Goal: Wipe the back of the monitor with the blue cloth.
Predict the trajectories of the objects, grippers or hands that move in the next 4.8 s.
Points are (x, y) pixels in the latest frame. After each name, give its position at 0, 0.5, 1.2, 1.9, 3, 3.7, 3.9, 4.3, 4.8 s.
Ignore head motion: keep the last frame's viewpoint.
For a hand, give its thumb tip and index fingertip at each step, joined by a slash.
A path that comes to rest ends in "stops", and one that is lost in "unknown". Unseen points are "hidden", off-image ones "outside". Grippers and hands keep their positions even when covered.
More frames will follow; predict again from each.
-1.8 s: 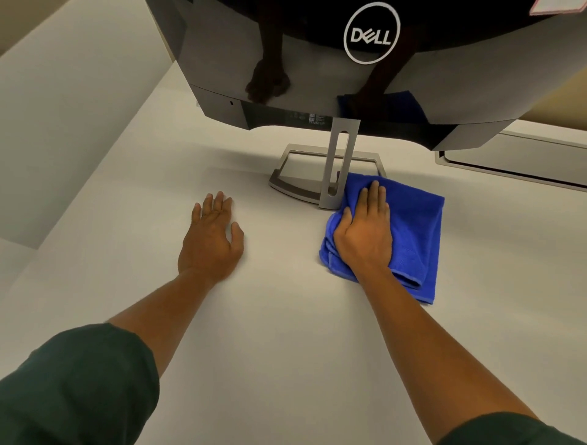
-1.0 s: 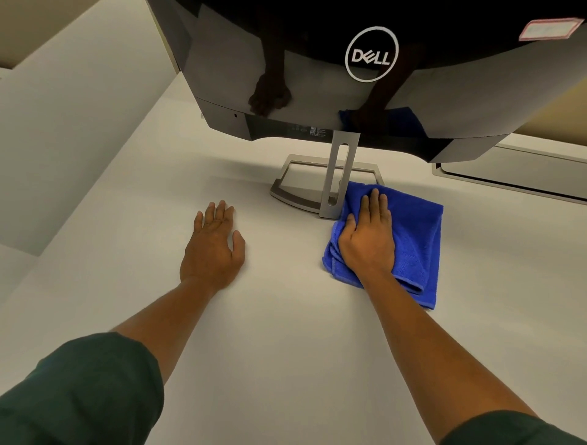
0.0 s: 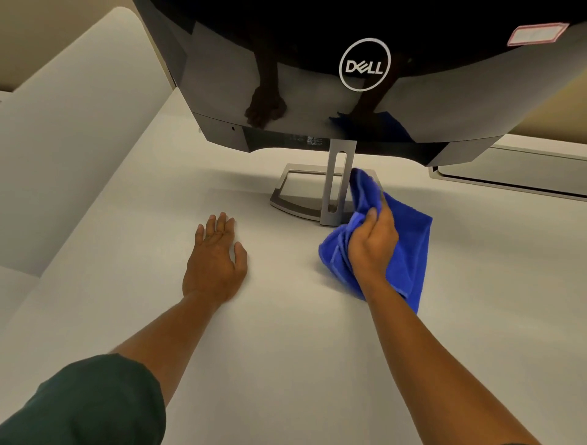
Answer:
blue cloth: (383, 243) (345, 222) (344, 228) (341, 230) (399, 235) (397, 234) (391, 237) (393, 255) (388, 263)
left hand: (236, 244)/(230, 217) (237, 244)/(230, 217) (237, 245)/(230, 217) (238, 245)/(230, 218) (237, 246)/(230, 219) (237, 245)/(230, 219) (237, 246)/(230, 220) (238, 246)/(227, 228) (380, 221)/(368, 256)
right hand: (375, 209)/(380, 200) (338, 195)/(339, 191) (347, 206)/(354, 204) (336, 201)/(344, 201) (361, 221)/(382, 204) (361, 221)/(370, 204) (352, 227)/(365, 210) (374, 237)/(374, 220) (394, 234)/(401, 217)

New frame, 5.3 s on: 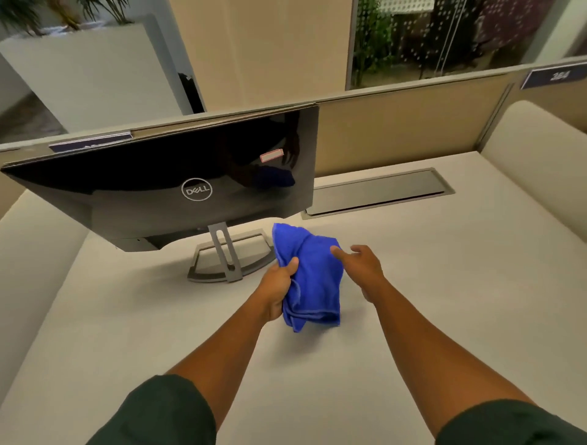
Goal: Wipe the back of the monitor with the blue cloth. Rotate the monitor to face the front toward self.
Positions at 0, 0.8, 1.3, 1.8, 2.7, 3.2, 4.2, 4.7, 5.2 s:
blue cloth: (309, 275) (378, 313) (360, 311) stops
black Dell monitor: (194, 186) (194, 186) (194, 186) (194, 186) (194, 186) (198, 185) (193, 196) stops
left hand: (297, 257)/(301, 260) (341, 298)/(326, 292) (292, 280)/(288, 276) (244, 253)/(236, 254) (142, 162)/(98, 130) (154, 166)/(106, 137) (124, 137)/(119, 126) (166, 120)/(133, 128) (185, 141)/(149, 143)
right hand: (334, 246)/(350, 248) (405, 287)/(419, 275) (361, 279)/(368, 264) (280, 241)/(289, 220) (215, 154)/(217, 106) (223, 139)/(233, 116) (199, 160)/(208, 146) (201, 158)/(215, 149) (215, 155)/(221, 156)

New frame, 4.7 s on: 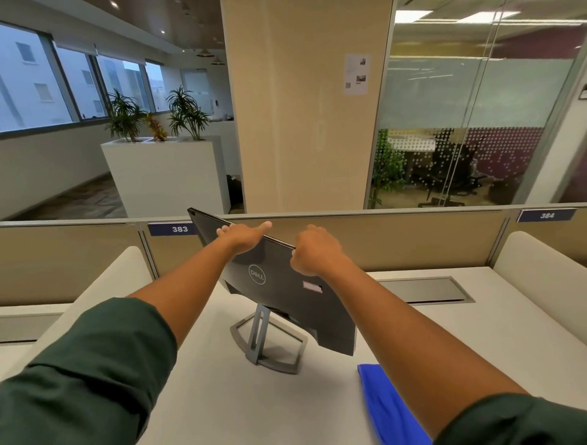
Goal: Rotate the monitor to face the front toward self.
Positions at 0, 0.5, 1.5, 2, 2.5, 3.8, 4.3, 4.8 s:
black Dell monitor: (263, 277) (264, 279) (251, 310) (252, 308) (255, 307) (255, 287) (264, 283) (264, 283)
left hand: (270, 223)/(239, 224) (276, 237)/(245, 234) (252, 250)/(257, 241) (249, 247)/(253, 246) (246, 251)/(250, 248) (235, 239)/(231, 229) (233, 229)/(232, 228) (234, 228)/(233, 228)
right hand: (295, 251)/(301, 246) (307, 251)/(310, 252) (235, 269)/(247, 279) (257, 220)/(261, 233) (249, 232)/(252, 238) (262, 225)/(258, 226) (267, 223)/(265, 226) (269, 224)/(265, 224)

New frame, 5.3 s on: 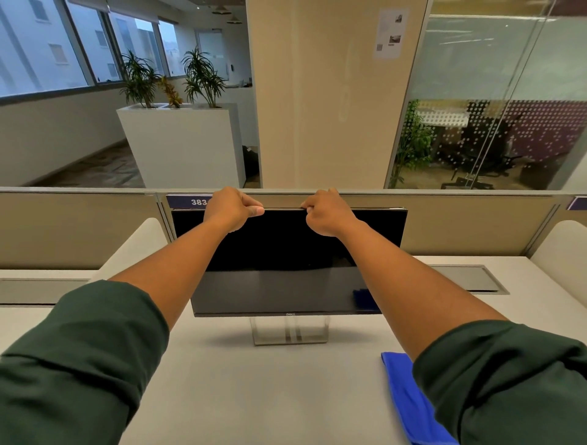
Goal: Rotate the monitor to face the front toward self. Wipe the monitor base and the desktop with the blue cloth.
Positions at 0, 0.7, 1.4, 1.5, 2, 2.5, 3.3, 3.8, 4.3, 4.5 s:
blue cloth: (413, 399) (413, 399) (413, 399) (413, 399) (421, 424) (379, 405) (304, 365) (341, 360) (342, 347) (343, 339)
left hand: (261, 207)/(260, 206) (313, 239)/(316, 235) (404, 377)/(398, 365) (404, 381)/(395, 356) (397, 377)/(384, 352) (355, 361)/(353, 364) (239, 377)/(231, 357) stops
right hand: (314, 209)/(302, 207) (364, 243)/(363, 231) (424, 376)/(425, 365) (426, 386)/(427, 374) (409, 404)/(413, 379) (358, 386)/(361, 376) (261, 361)/(266, 337) (302, 346)/(308, 325) (307, 336)/(319, 321) (309, 326)/(321, 315)

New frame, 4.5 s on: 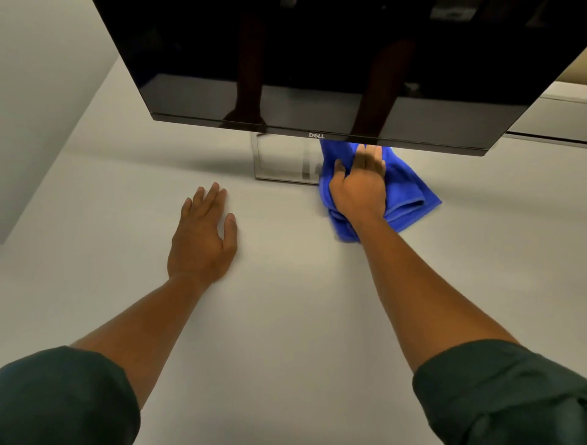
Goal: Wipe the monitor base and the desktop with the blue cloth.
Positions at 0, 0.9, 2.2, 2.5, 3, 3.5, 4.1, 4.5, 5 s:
blue cloth: (374, 189) (292, 183) (368, 203) (359, 210) (320, 210) (369, 218) (368, 213) (365, 214) (322, 212)
right hand: (340, 162)/(361, 149) (245, 175)/(251, 146) (331, 183)/(354, 161) (312, 196)/(330, 167) (269, 198)/(277, 164) (316, 191)/(343, 166) (321, 178)/(352, 158) (329, 179)/(356, 163) (270, 189)/(286, 158)

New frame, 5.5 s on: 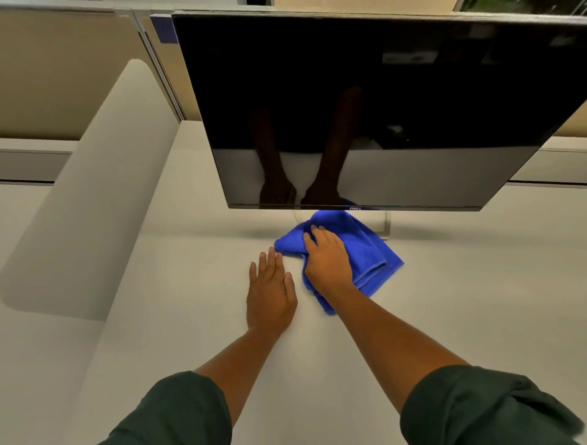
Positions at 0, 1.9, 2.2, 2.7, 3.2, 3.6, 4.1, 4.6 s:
blue cloth: (341, 257) (258, 243) (282, 249) (261, 251) (309, 254) (315, 251) (339, 249) (355, 248)
left hand: (285, 273)/(274, 250) (226, 220)/(224, 199) (224, 223)/(221, 197) unknown
right hand: (305, 252)/(306, 224) (246, 222)/(236, 199) (283, 220)/(283, 209) (267, 226)/(258, 206) (327, 226)/(327, 210) (341, 218)/(339, 208) (339, 226)/(337, 209) (384, 218)/(388, 207)

